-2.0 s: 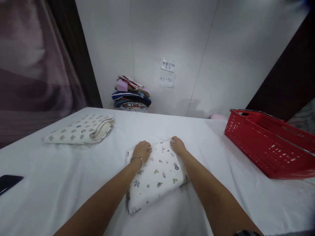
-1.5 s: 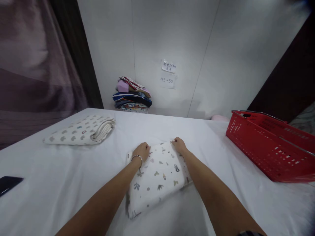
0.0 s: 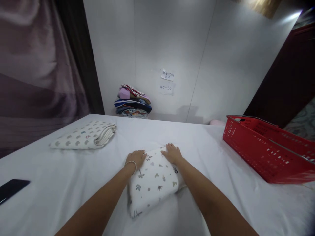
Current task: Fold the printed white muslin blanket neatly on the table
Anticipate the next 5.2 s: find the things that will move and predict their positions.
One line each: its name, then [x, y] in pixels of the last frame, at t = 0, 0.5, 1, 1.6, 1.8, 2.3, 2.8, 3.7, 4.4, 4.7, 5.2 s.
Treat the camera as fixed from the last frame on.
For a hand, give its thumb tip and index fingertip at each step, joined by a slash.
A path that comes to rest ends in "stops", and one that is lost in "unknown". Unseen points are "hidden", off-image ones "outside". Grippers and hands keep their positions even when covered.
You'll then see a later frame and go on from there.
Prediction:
white muslin blanket with plant and animal print: [154, 176] [159, 173] [164, 169] [165, 171] stops
left hand: [146, 154]/[145, 151] [145, 153]/[143, 154] [143, 168]/[140, 171] [142, 168]/[140, 166] [143, 166]/[142, 168] [147, 164]/[145, 166] [146, 164]/[144, 167] [145, 165]/[144, 166] [146, 155]/[147, 161] [147, 159]/[147, 163] [143, 159]/[143, 163]
right hand: [162, 150]/[166, 144] [189, 177]/[193, 167] [182, 148]/[183, 141] [161, 160]/[156, 156] [158, 152]/[152, 149] [154, 152]/[152, 152] [154, 152]/[152, 153] [154, 151]/[152, 151] [155, 149]/[149, 149] [154, 150]/[149, 149] [153, 150]/[153, 145]

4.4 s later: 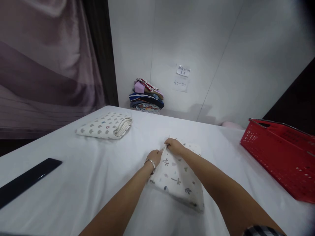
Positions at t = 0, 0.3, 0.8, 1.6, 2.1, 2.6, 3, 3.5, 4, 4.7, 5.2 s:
left hand: [161, 151]/[162, 157] [162, 155]/[162, 158] [158, 155]/[158, 158] [161, 154]/[160, 154] [160, 154]/[160, 154] [159, 155]/[161, 151] [163, 158]/[160, 159] [161, 157]/[159, 159] [161, 162]/[162, 154] [168, 170]/[167, 159] [168, 170]/[167, 159]
right hand: [170, 146]/[164, 145] [169, 147]/[164, 145] [168, 146]/[168, 141] [172, 141]/[170, 139] [172, 140]/[171, 139] [171, 138]/[170, 139] [170, 137]/[170, 139] [166, 145]/[167, 139] [162, 148]/[165, 140] [180, 142]/[179, 141] [178, 139]/[178, 140]

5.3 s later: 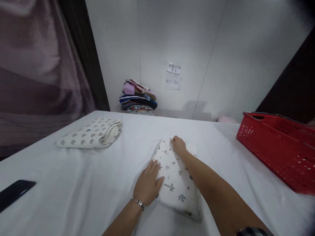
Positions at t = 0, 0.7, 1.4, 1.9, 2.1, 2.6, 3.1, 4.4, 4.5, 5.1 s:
left hand: [162, 178]/[161, 165] [162, 178]/[161, 165] [162, 178]/[161, 165] [162, 176]/[160, 163] [162, 175]/[160, 162] [161, 174]/[159, 163] [153, 174]/[152, 164] [160, 154]/[156, 155] stops
right hand: [173, 141]/[173, 141] [166, 139]/[167, 140] [164, 140]/[165, 136] [154, 147]/[158, 141] [154, 153]/[157, 147] [194, 196]/[192, 183] [198, 181]/[197, 166] [164, 207]/[163, 187] stops

